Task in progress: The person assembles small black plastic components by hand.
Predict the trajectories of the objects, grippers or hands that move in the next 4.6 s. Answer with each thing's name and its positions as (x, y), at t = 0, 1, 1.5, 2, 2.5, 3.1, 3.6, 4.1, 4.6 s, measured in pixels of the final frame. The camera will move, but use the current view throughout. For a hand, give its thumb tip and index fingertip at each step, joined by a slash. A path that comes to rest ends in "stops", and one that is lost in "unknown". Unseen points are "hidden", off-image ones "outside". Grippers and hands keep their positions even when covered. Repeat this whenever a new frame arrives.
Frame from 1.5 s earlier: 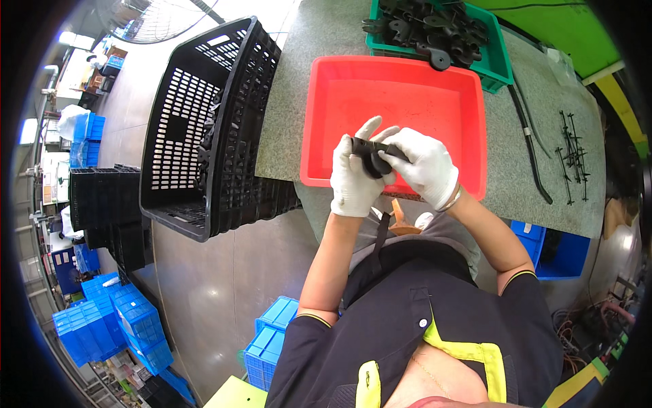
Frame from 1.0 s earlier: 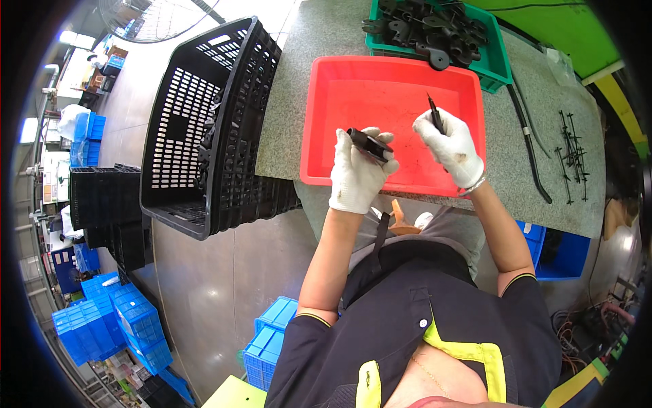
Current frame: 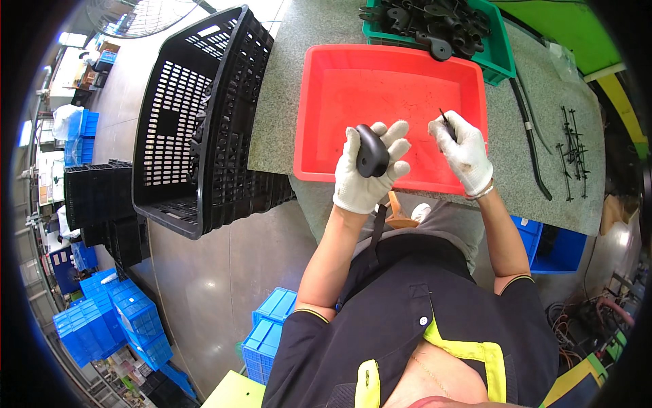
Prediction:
black plastic caster housing: (371, 151) (227, 145) (188, 155) hidden hidden hidden hidden hidden hidden
slim black trimming knife: (448, 126) (514, 119) (506, 122) hidden hidden (515, 137) stops
black plastic sprue with molded parts: hidden hidden hidden hidden outside (405, 77) (404, 114) (405, 108) (423, 96)
left hand: (342, 129)/(378, 124) (213, 138)/(217, 127) (191, 154)/(186, 152) (196, 153)/(207, 154) (194, 151)/(200, 154) (341, 111)/(299, 50) (399, 124)/(386, 91) (366, 112)/(354, 99) (407, 129)/(388, 84)
right hand: (432, 126)/(433, 130) (507, 123)/(513, 110) (502, 130)/(509, 120) (452, 20)/(460, 25) (447, 14)/(452, 17) (431, 94)/(430, 86) (414, 120)/(412, 114) (414, 116)/(415, 112) (426, 100)/(418, 101)

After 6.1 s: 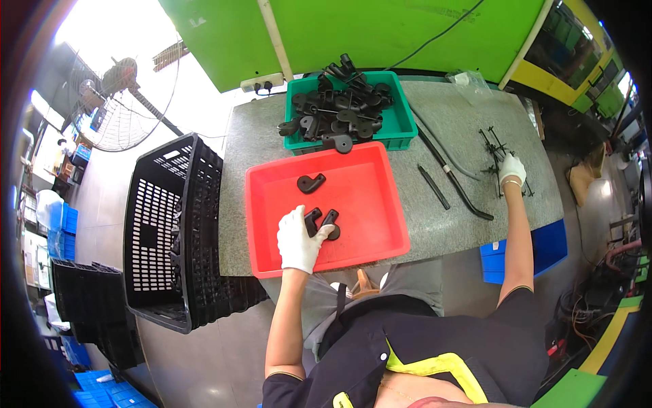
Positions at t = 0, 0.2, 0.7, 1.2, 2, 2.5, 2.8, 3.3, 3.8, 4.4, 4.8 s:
black plastic sprue with molded parts: hidden hidden (351, 110) (339, 158) (333, 182) (339, 167) (314, 180) (375, 150) (510, 175) hidden hidden
left hand: (326, 227)/(301, 210) (320, 223)/(307, 219) (316, 218)/(313, 215) (305, 194)/(263, 178) (326, 202)/(296, 182) (349, 215)/(330, 191) (330, 212)/(325, 209) (341, 211)/(330, 220) (328, 231)/(317, 216) (322, 234)/(310, 250) (325, 232)/(314, 251)
right hand: (501, 164)/(504, 161) (435, 120)/(437, 117) (353, 113)/(353, 110) (350, 166)/(343, 161) (338, 189)/(329, 186) (341, 172)/(330, 172) (316, 188)/(310, 187) (366, 150)/(359, 149) (505, 182)/(510, 181) (396, 99)/(393, 97) (354, 85)/(358, 86)

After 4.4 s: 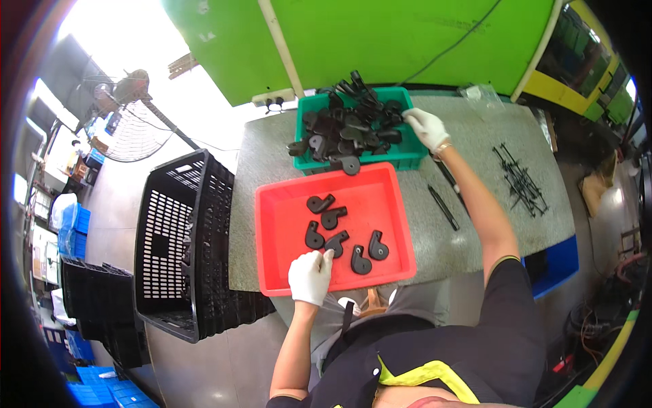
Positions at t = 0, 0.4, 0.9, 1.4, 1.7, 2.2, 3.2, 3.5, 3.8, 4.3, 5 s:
black plastic sprue with molded parts: hidden (362, 93) (368, 128) (337, 228) (343, 230) (362, 202) (322, 208) (439, 167) (510, 189) hidden hidden
left hand: (331, 253)/(319, 269) (334, 252)/(322, 270) (341, 250)/(321, 239) (337, 236)/(314, 207) (306, 240)/(301, 226) (329, 238)/(300, 215) (353, 235)/(344, 224) (349, 242)/(334, 233) (337, 253)/(317, 233) (340, 252)/(324, 244) (345, 257)/(334, 260)
right hand: (408, 117)/(405, 114) (366, 101)/(371, 102) (380, 138)/(379, 131) (349, 236)/(344, 226) (355, 235)/(355, 230) (370, 211)/(365, 210) (338, 211)/(336, 214) (439, 183)/(438, 177) (509, 189)/(514, 189) (397, 122)/(396, 116) (367, 96)/(372, 94)

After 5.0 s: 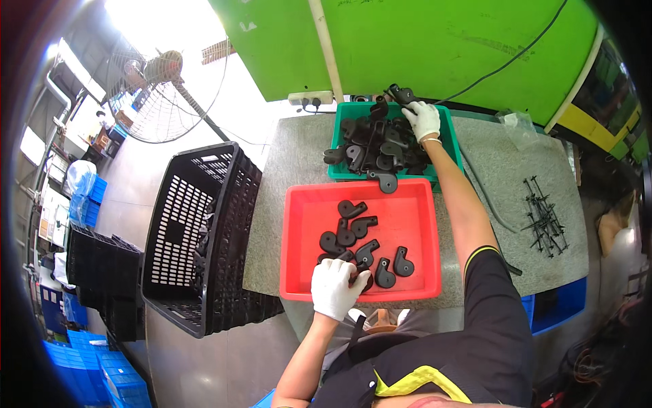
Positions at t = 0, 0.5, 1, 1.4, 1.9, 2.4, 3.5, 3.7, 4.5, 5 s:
black plastic sprue with molded parts: (401, 104) (378, 163) (365, 233) (361, 232) (386, 211) (381, 214) (537, 189) hidden hidden hidden
black plastic sprue with molded parts: hidden hidden hidden hidden hidden hidden hidden hidden (411, 120) (359, 242)
left hand: (364, 273)/(353, 276) (368, 265)/(331, 230) (368, 252)/(345, 221) (341, 239)/(331, 228) (389, 258)/(358, 206) (381, 249)/(367, 232) (366, 268)/(349, 246) (362, 266)/(350, 254) (365, 269)/(352, 253) (367, 251)/(337, 220)
right hand: (403, 110)/(408, 108) (389, 163)/(390, 157) (364, 235)/(362, 231) (376, 230)/(374, 228) (393, 208)/(385, 208) (387, 216)/(378, 215) (534, 191)/(541, 184) (464, 143)/(462, 136) (418, 118)/(418, 116) (367, 244)/(365, 239)

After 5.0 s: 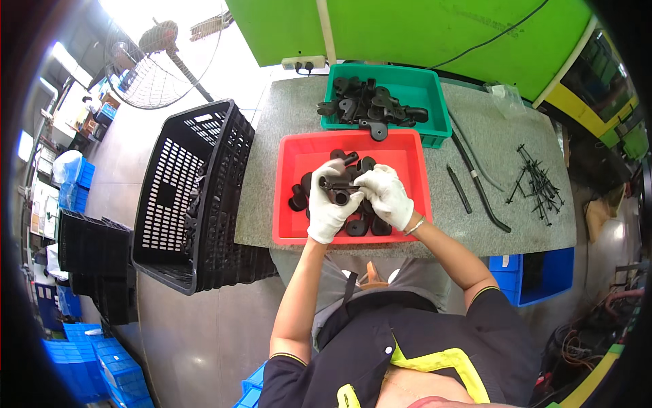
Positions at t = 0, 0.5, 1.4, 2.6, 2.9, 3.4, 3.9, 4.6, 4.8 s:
black plastic sprue with molded parts: (352, 188) (359, 191) (376, 156) (402, 134) (481, 149) (526, 161) hidden hidden hidden
black plastic sprue with molded parts: hidden hidden hidden hidden hidden hidden (357, 89) (336, 104) (338, 164)
left hand: (360, 196)/(331, 165) (321, 203)/(314, 191) (370, 186)/(360, 164) (367, 198)/(350, 191) (342, 209)/(332, 192) (345, 208)/(335, 192) (354, 212)/(341, 199) (353, 207)/(323, 179) (355, 205)/(316, 160)
right hand: (360, 190)/(358, 185) (380, 194)/(377, 191) (379, 150)/(372, 154) (399, 136)/(394, 140) (477, 157)/(475, 159) (525, 171)/(527, 166) (367, 99)/(361, 97) (366, 100)/(365, 100) (364, 159)/(362, 156)

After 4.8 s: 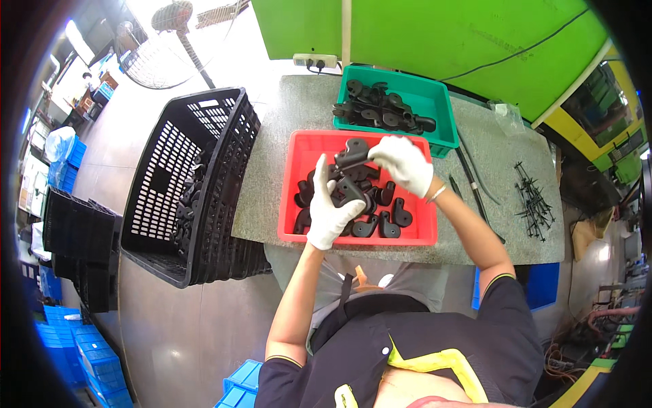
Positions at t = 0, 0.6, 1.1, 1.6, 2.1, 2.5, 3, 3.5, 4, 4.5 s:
black plastic sprue with molded parts: (363, 161) (367, 187) (410, 167) (414, 160) (507, 189) (513, 192) (513, 192) (513, 192) hidden hidden
black plastic sprue with molded parts: hidden hidden hidden hidden hidden hidden (383, 101) (385, 99) (367, 180) (367, 180)
left hand: (365, 205)/(328, 157) (343, 199)/(331, 185) (378, 210)/(362, 160) (381, 196)/(377, 201) (370, 213)/(365, 193) (364, 214)/(360, 202) (368, 213)/(361, 202) (367, 207)/(355, 188) (362, 201)/(347, 159) (342, 193)/(340, 172)
right hand: (376, 161)/(374, 157) (369, 192)/(370, 188) (413, 152)/(405, 155) (409, 156)/(398, 160) (511, 196)/(513, 194) (445, 132)/(445, 130) (382, 110)/(388, 103) (402, 103)/(406, 101) (380, 181)/(380, 175) (384, 181)/(383, 177)

